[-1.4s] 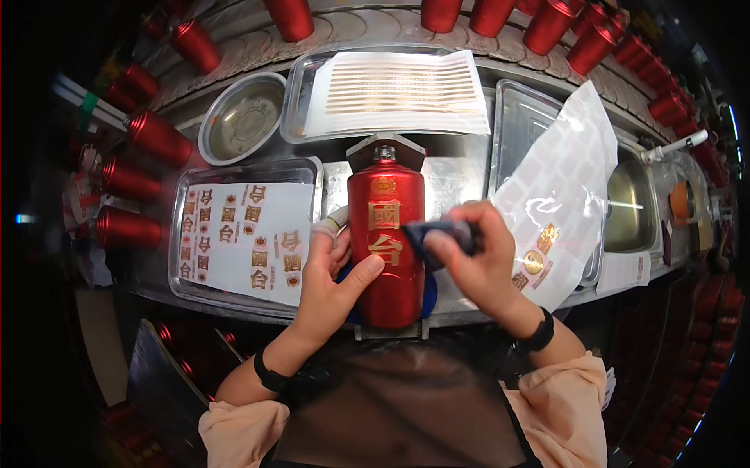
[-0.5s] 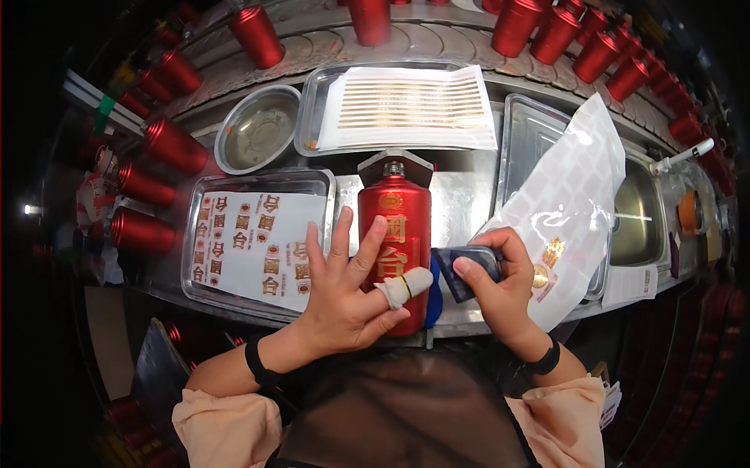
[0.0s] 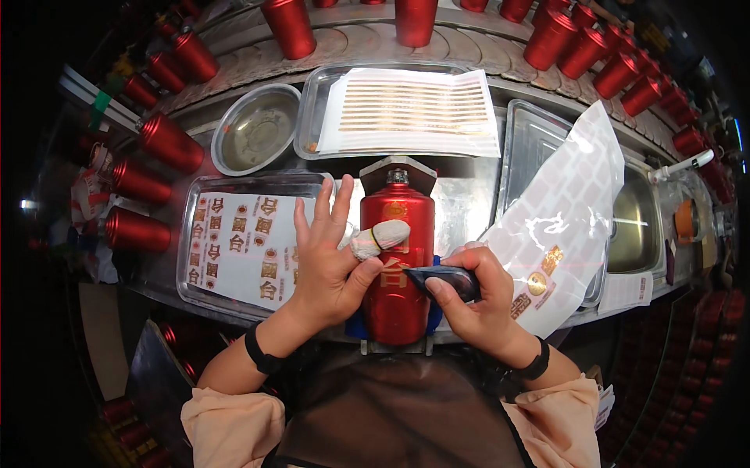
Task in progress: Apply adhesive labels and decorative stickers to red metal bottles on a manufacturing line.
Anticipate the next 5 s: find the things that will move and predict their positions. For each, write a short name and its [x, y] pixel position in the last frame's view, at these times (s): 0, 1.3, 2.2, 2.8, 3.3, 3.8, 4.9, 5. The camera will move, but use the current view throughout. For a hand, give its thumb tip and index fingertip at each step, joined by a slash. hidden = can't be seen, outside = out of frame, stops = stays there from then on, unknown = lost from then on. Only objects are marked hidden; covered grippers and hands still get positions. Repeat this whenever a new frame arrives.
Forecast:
dark blue scraper card: [443, 282] [447, 277] [392, 231] [444, 302] [459, 264] [570, 288] [563, 285] [563, 286]
left hand: [382, 260]/[386, 226] [381, 256]/[377, 244] [368, 277]/[377, 246] [386, 280]/[364, 226] [376, 279]/[363, 234] [378, 280]/[362, 232] [379, 281]/[369, 245] [379, 281]/[369, 245]
right hand: [433, 282]/[447, 269] [437, 274]/[454, 260] [404, 244]/[393, 234] [432, 303]/[438, 284] [449, 270]/[460, 256] [557, 266]/[575, 258] [550, 264]/[551, 253] [550, 264]/[552, 254]

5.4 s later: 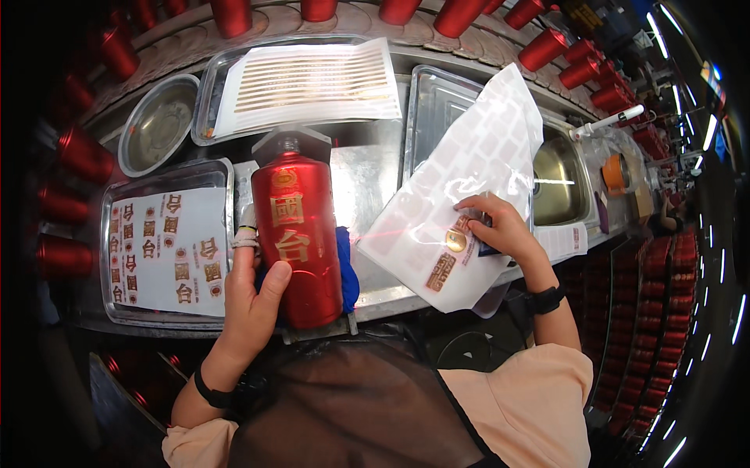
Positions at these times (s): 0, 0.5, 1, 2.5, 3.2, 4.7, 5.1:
dark blue scraper card: [489, 249] [490, 243] [496, 244] [506, 127] [500, 139] [393, 307] [389, 302]
clear label strip with gold medallion: [455, 241] [454, 240] [455, 240] [467, 119] [464, 112] [286, 307] [284, 301]
left hand: [283, 261]/[266, 218] [283, 261]/[268, 219] [282, 261]/[272, 225] [286, 266]/[270, 225] [249, 250]/[222, 197] [251, 274]/[244, 232] [255, 271]/[250, 231]
right hand: [472, 226]/[467, 213] [479, 219]/[483, 213] [479, 218]/[485, 213] [493, 104]/[502, 108] [487, 108]/[494, 111] [371, 263]/[376, 261] [365, 256]/[372, 256]

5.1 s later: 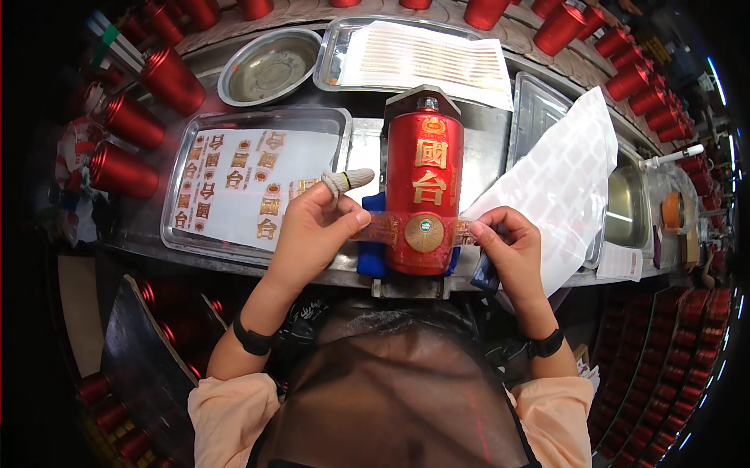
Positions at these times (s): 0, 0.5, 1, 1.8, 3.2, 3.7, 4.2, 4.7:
dark blue scraper card: [485, 273] [490, 286] [473, 292] hidden [456, 269] [463, 287] stops
left hand: [366, 215]/[366, 177] [402, 253]/[368, 163] [412, 259]/[377, 168] [416, 257]/[379, 171] [413, 233]/[382, 166] [402, 235]/[377, 167] [400, 218]/[383, 169] [412, 233]/[386, 166]
right hand: [474, 224]/[477, 226] [471, 243]/[487, 215] [448, 257]/[464, 213] [445, 260]/[456, 218] [441, 227]/[463, 197] [434, 255]/[462, 198] [437, 242]/[461, 196] [434, 243]/[459, 199]

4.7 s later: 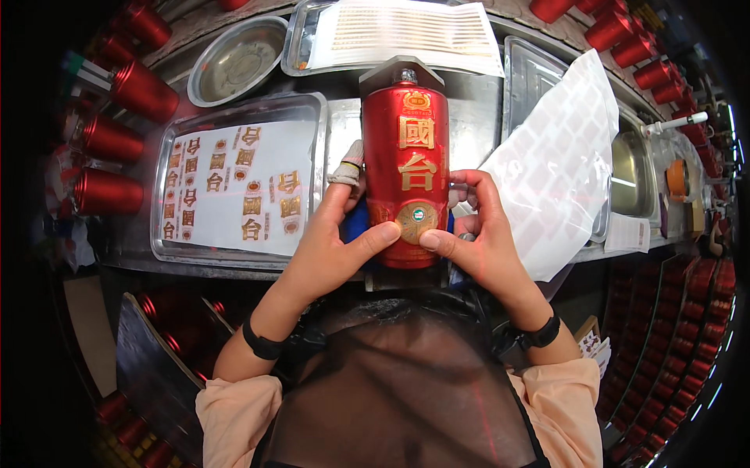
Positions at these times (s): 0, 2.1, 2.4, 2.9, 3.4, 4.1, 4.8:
dark blue scraper card: [458, 271] hidden hidden [462, 289] [470, 287] hidden hidden
left hand: [400, 223]/[367, 149] [407, 218]/[366, 149] [408, 208]/[368, 144] [398, 247]/[359, 163] [387, 234]/[358, 164] [396, 246]/[365, 166] [411, 241]/[358, 160]
right hand: [425, 231]/[450, 179] [423, 223]/[445, 183] [425, 210]/[444, 180] [441, 234]/[452, 206] [450, 234]/[452, 206] [437, 245]/[453, 209] [433, 242]/[453, 211]

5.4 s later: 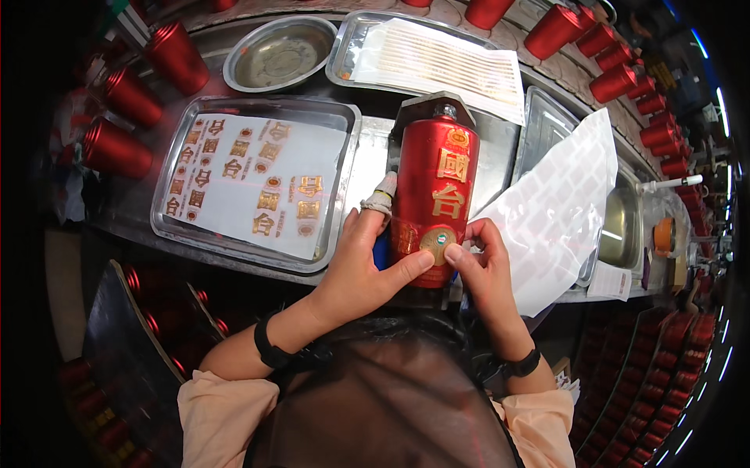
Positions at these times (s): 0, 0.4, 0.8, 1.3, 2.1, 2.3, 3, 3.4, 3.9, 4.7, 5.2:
dark blue scraper card: hidden [502, 255] [479, 221] [491, 236] [433, 285] [456, 295] [472, 282] [476, 256] [451, 324] [460, 290] [459, 288]
left hand: [429, 258]/[391, 180] [430, 265]/[392, 179] [430, 274]/[394, 185] [429, 274]/[393, 189] [399, 245]/[396, 188] [407, 250]/[393, 188] [407, 261]/[385, 186] [429, 285]/[401, 188] [439, 302]/[399, 165] [420, 245]/[390, 171] [429, 244]/[398, 165]
right hand: [444, 248]/[461, 237] [508, 230]/[501, 222] [471, 229]/[482, 207] [476, 246]/[473, 230] [425, 315]/[412, 312] [444, 298]/[454, 284] [475, 274]/[486, 266] [475, 246]/[482, 237] [447, 313]/[419, 278] [440, 250]/[464, 251] [436, 250]/[467, 247]

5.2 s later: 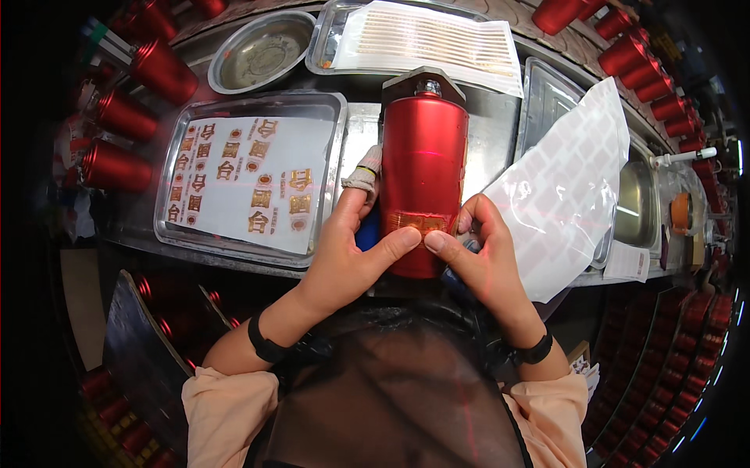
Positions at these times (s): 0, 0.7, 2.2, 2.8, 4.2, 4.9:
dark blue scraper card: [457, 276] [459, 277] [478, 276] [468, 273] [495, 225] [489, 226]
left hand: [418, 231]/[383, 150] [410, 224]/[378, 155] [405, 229]/[373, 162] [401, 222]/[374, 163] [403, 231]/[379, 162] [398, 259]/[390, 193]
right hand: [429, 237]/[466, 232] [438, 224]/[464, 231] [456, 219]/[458, 229] [443, 218]/[454, 230] [479, 228]/[496, 203] [477, 215]/[497, 200]

